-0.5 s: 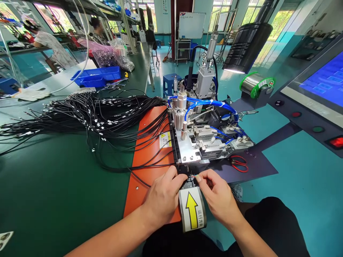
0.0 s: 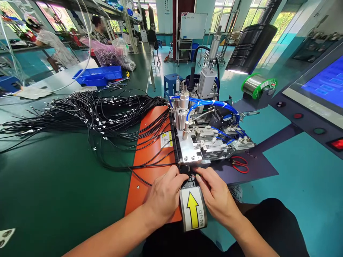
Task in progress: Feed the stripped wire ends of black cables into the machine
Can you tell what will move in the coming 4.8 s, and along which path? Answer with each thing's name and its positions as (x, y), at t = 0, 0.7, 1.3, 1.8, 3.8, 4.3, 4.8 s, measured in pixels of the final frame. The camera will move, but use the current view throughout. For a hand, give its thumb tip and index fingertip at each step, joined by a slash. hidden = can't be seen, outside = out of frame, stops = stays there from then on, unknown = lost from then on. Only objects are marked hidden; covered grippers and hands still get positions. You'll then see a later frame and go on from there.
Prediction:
single black cable: (142, 180) (143, 180) (143, 180) (143, 180) (151, 181) stops
bundle of black cables: hidden hidden hidden hidden (139, 119) (145, 108) (134, 105)
left hand: (181, 182)/(189, 179) (182, 182)/(189, 180) (182, 182)/(189, 180) (182, 182)/(189, 180) (161, 107)/(158, 104) (171, 107)/(169, 105) (149, 113)/(158, 110)
right hand: (201, 177)/(194, 172) (200, 174)/(195, 174) (200, 173)/(199, 180) (198, 172)/(198, 181) unknown

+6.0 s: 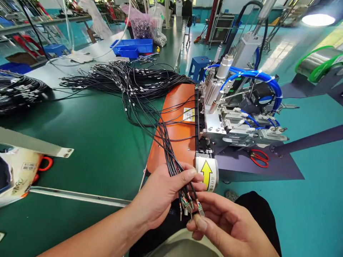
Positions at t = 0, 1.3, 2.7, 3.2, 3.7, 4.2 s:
left hand: (199, 170)/(196, 173) (200, 181)/(198, 173) (201, 186)/(202, 176) (201, 187)/(205, 177) (205, 187)/(199, 180) (204, 186)/(198, 183)
right hand: (200, 221)/(188, 201) (196, 203)/(189, 196) (202, 208)/(191, 197) (197, 209)/(192, 196) (195, 202)/(189, 207) (195, 199)/(188, 215)

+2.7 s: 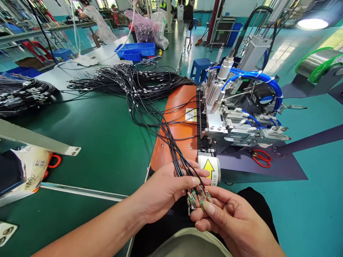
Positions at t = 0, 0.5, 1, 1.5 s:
left hand: (203, 181)/(204, 172) (203, 183)/(206, 173) (206, 182)/(201, 177) (206, 182)/(200, 179)
right hand: (204, 202)/(193, 193) (199, 204)/(194, 193) (197, 197)/(191, 203) (197, 194)/(191, 210)

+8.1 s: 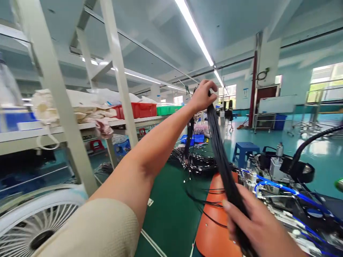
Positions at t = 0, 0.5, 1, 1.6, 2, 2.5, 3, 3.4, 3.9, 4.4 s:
bundle of black cables: (219, 150) (172, 218) (173, 219) (169, 216) (169, 209) (171, 210) (174, 209) (172, 207) stops
left hand: (211, 94)/(218, 92) (185, 179)/(185, 178) (181, 185)/(181, 186) (179, 182)/(180, 183) unknown

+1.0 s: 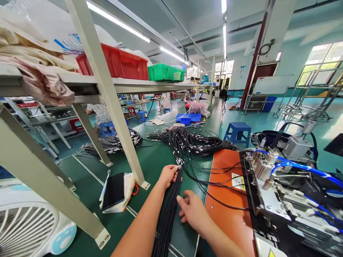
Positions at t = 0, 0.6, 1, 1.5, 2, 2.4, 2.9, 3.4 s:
bundle of black cables: (171, 200) (169, 200) (168, 192) (169, 192) (173, 192) (170, 189) stops
right hand: (176, 198)/(177, 199) (173, 184)/(174, 183) (171, 162)/(171, 162) (176, 165)/(177, 165) (172, 160)/(172, 159) (172, 168)/(174, 168) (172, 160)/(173, 159) (179, 163)/(180, 163)

